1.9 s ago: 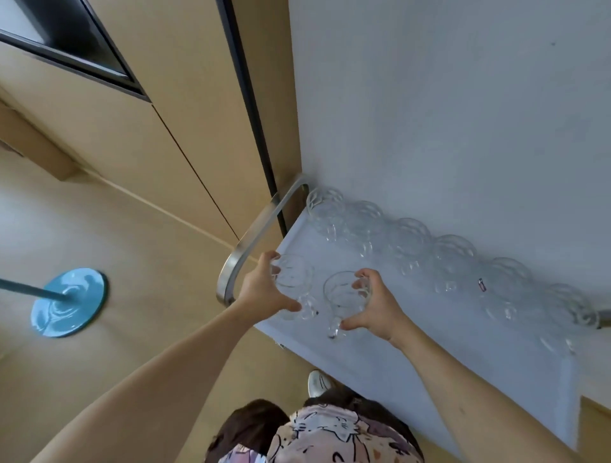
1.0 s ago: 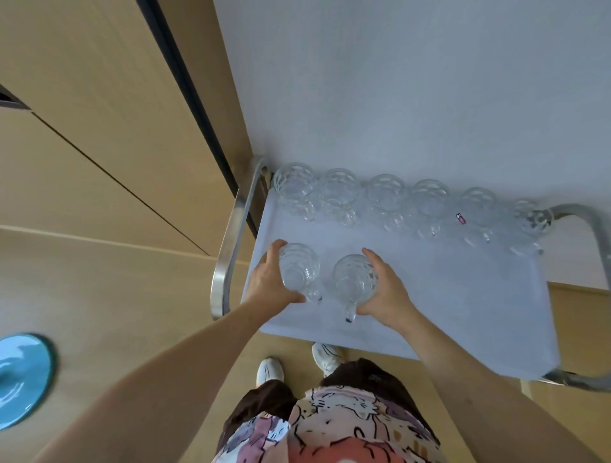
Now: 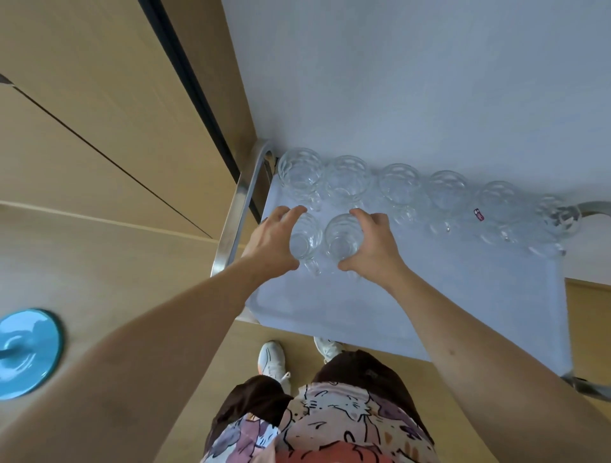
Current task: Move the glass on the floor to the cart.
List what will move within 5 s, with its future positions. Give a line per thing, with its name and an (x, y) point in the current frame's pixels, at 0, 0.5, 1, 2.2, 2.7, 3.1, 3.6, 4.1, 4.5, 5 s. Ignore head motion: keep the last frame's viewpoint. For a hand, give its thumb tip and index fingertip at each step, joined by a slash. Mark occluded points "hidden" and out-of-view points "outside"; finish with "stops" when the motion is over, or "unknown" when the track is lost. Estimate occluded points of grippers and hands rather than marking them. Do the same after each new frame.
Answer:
left hand: (294, 265)/(302, 209) (296, 253)/(301, 196) (321, 223)/(319, 169) outside unknown
right hand: (340, 267)/(351, 214) (334, 257)/(350, 204) (350, 224)/(375, 189) outside unknown

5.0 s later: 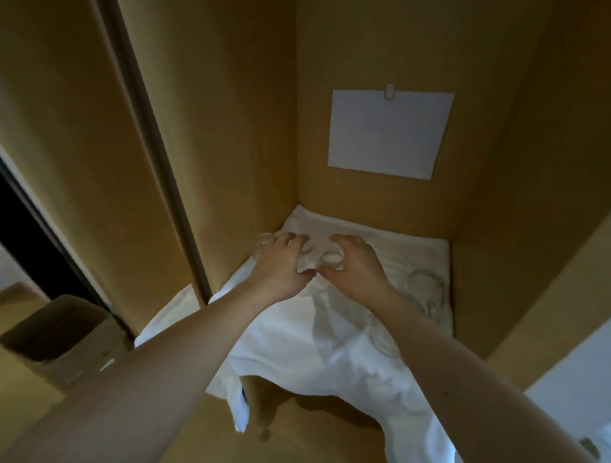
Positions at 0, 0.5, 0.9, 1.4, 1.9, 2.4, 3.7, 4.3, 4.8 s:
clear dimpled glass mug: (425, 291) (425, 291) (415, 281) (384, 216) (331, 200) (328, 186) (352, 188) (366, 264) outside
tall clear glass tumbler: (264, 246) (264, 246) (264, 246) (267, 258) (271, 269) (269, 227) (311, 167) (335, 207) outside
left hand: (316, 270)/(305, 237) (376, 265)/(376, 233) (382, 261)/(387, 236) (337, 233)/(337, 214) (268, 272)/(284, 245) (268, 236)/(271, 211) (323, 179)/(307, 167) (349, 229)/(359, 208) outside
right hand: (316, 265)/(331, 237) (398, 277)/(416, 257) (400, 293)/(418, 272) (372, 231)/(389, 201) (319, 208)/(347, 186) (314, 188)/(341, 175) (351, 180)/(341, 183) (331, 250)/(377, 239) unknown

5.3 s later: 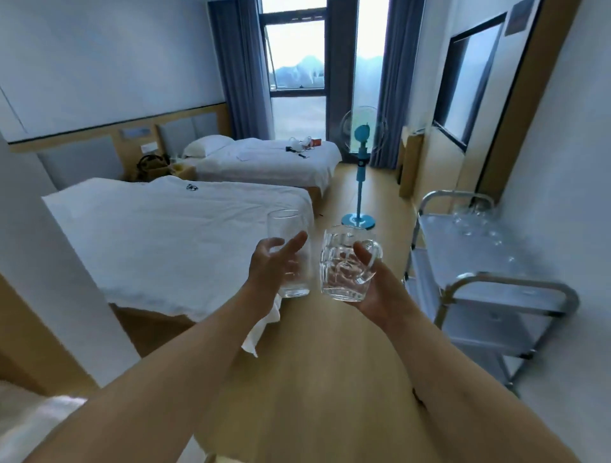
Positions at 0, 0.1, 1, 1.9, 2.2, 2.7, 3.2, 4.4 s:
clear dimpled glass mug: (346, 264) (366, 265) (411, 217) (451, 222) (453, 225) (463, 233) (472, 235) (480, 239)
tall clear glass tumbler: (288, 253) (313, 248) (379, 194) (432, 199) (438, 204) (441, 207) (449, 208) (451, 212)
left hand: (303, 233)/(287, 238) (327, 230)/(312, 237) (390, 183)/(383, 193) (443, 192)/(432, 199) (448, 198)/(440, 203) (450, 205)/(445, 207) (454, 206)/(451, 211) (454, 212)/(455, 213)
right hand: (353, 248)/(333, 248) (369, 246)/(353, 246) (407, 197)/(401, 205) (451, 208)/(452, 208) (447, 209)/(459, 214) (450, 218)/(474, 228) (457, 224)/(480, 229) (474, 233)/(485, 233)

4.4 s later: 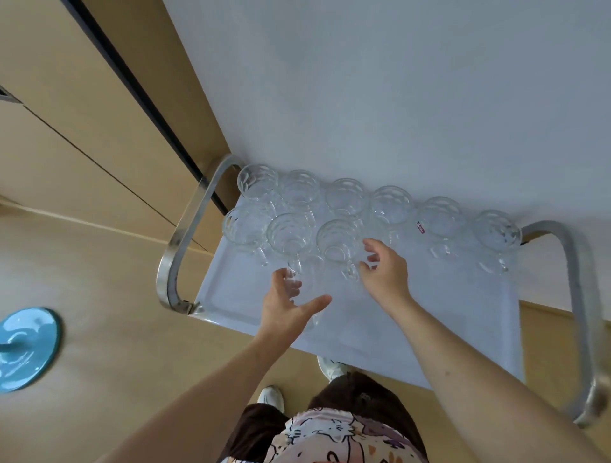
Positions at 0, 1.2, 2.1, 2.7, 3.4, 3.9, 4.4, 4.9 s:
tall clear glass tumbler: (305, 289) outside (368, 423) (369, 404) (379, 369) (404, 331) (418, 308) (421, 313)
left hand: (332, 296)/(297, 274) outside/(312, 409) (384, 398)/(365, 362) (391, 368)/(377, 339) (367, 332)/(365, 313) (374, 334)/(374, 309) stops
right hand: (362, 264)/(363, 242) outside/(377, 435) (387, 390)/(400, 373) (397, 359)/(409, 348) (369, 340)/(404, 326) (403, 304)/(436, 298) (421, 281)/(446, 279) (418, 298)/(442, 292)

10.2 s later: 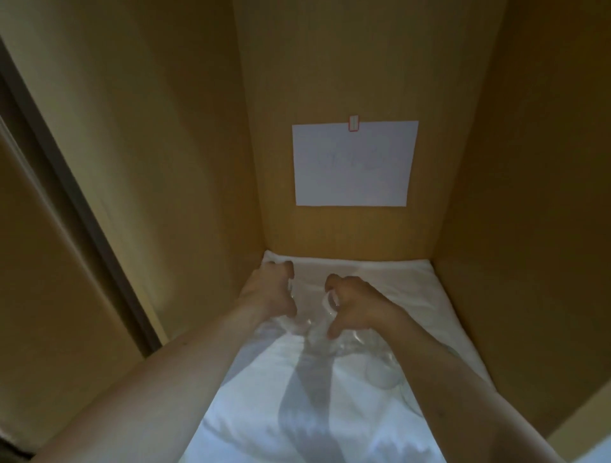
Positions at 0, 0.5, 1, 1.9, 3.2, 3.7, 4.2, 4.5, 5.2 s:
tall clear glass tumbler: (294, 305) (290, 229) (357, 244) hidden hidden hidden hidden hidden hidden
tall clear glass tumbler: (327, 323) (356, 245) (453, 292) hidden hidden hidden hidden hidden hidden
left hand: (295, 314)/(290, 277) (299, 241)/(279, 235) (373, 285)/(348, 242) unknown
right hand: (327, 338)/(326, 291) (337, 246)/(386, 249) (412, 300)/(481, 311) unknown

